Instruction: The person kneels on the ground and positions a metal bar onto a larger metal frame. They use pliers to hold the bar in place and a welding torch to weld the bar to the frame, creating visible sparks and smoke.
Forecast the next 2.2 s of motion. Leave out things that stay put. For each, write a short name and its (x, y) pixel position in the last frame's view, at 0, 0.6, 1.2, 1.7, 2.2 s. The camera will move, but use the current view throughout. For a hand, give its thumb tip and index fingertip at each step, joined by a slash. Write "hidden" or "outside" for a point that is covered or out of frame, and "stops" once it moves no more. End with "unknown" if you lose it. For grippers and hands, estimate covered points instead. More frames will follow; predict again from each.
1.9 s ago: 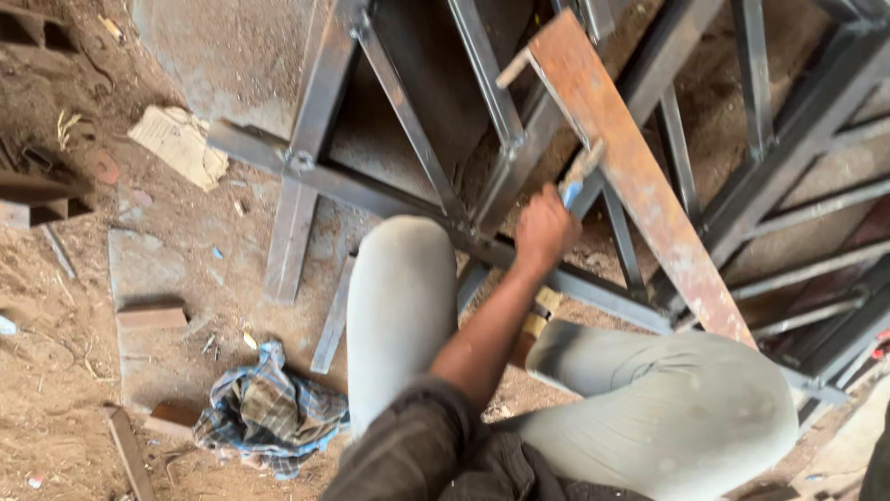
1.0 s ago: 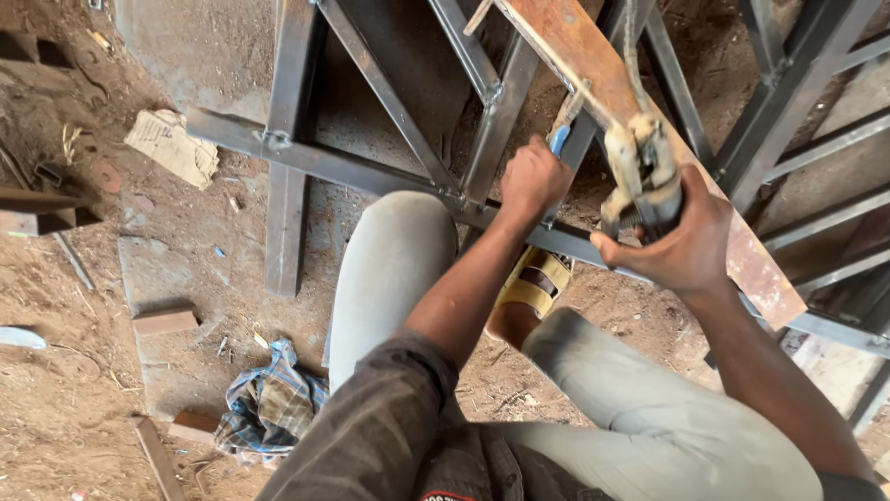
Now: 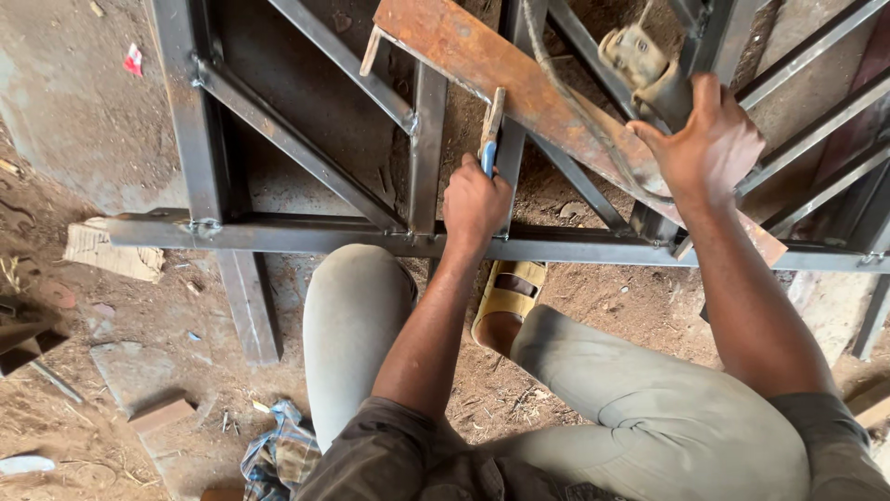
rusty flat metal bar: (573, 118) (575, 119) (582, 144) (600, 142) (603, 147)
blue-handled pliers: (491, 146) (495, 143) (507, 160) (484, 152) (488, 158)
welding torch (electrode holder with cable): (654, 81) (661, 37) (674, 110) outside outside
left hand: (492, 170)/(481, 173) (494, 172)/(483, 173) (509, 184)/(489, 181) (491, 176)/(471, 173) (494, 183)/(477, 181)
right hand: (640, 123)/(697, 91) (662, 97)/(689, 36) (660, 129)/(685, 74) (742, 67)/(804, 1) outside

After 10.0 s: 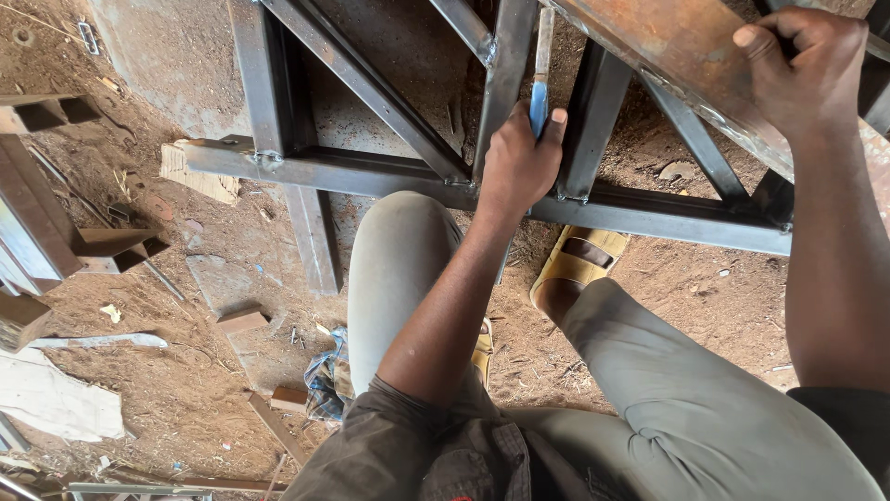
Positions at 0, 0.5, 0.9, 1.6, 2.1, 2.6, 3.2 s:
blue-handled pliers: (540, 88) (542, 88) (550, 89) (568, 82) (560, 96) (561, 115) (562, 104)
left hand: (563, 111)/(541, 128) (566, 112)/(541, 126) (569, 114)/(541, 130) (576, 104)/(562, 119) (568, 115)/(557, 117) (569, 124)/(553, 108) (572, 119)/(559, 120)
right hand: (747, 44)/(755, 43) (750, 49)/(755, 51) (744, 59)/(760, 61) (734, 47)/(748, 54) (511, 25)/(531, 9) (482, 15)/outside outside

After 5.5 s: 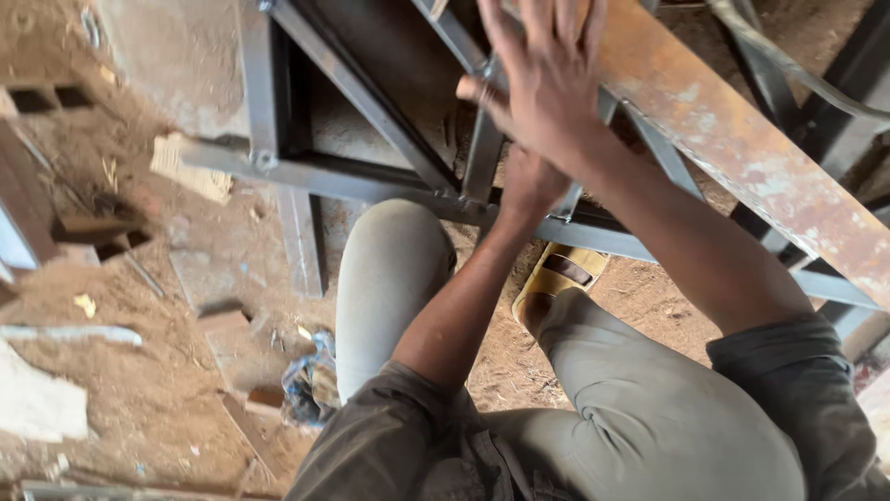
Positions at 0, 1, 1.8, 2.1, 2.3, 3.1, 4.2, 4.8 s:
rusty flat metal bar: (709, 125) (683, 105) (690, 108) (692, 108) (693, 107) (689, 105) (685, 112) (686, 111)
welding torch (electrode holder with cable): hidden hidden (603, 206) (595, 210) (593, 202) (581, 201) stops

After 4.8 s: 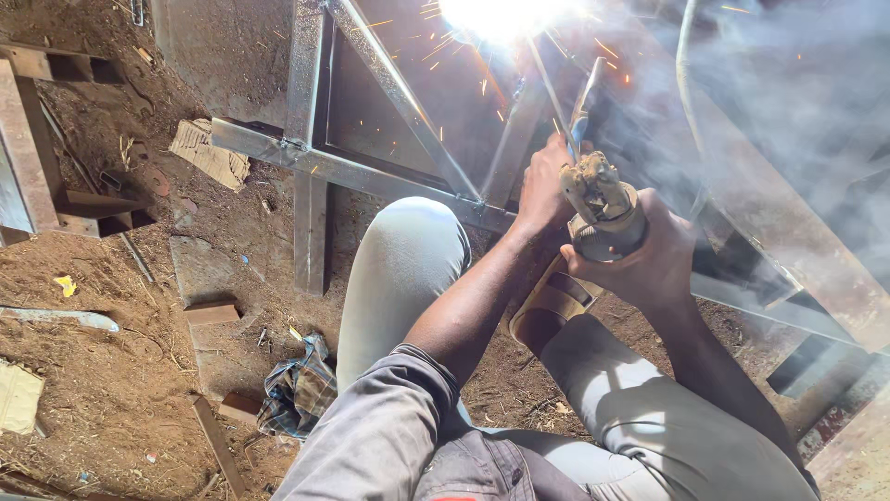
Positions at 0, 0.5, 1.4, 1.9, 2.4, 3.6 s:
welding torch (electrode holder with cable): (604, 209) (605, 208) (605, 210) (607, 208) (609, 208) (754, 488)
left hand: (597, 161)/(570, 152) (596, 156)/(566, 150) (591, 151)/(572, 152) (593, 152)/(570, 156) (592, 162)/(568, 156) (584, 133)/(575, 139)
right hand: (565, 249)/(618, 203) (565, 254)/(621, 205) (563, 252)/(613, 201) (566, 249)/(619, 211) (569, 255)/(621, 213) outside/(764, 473)

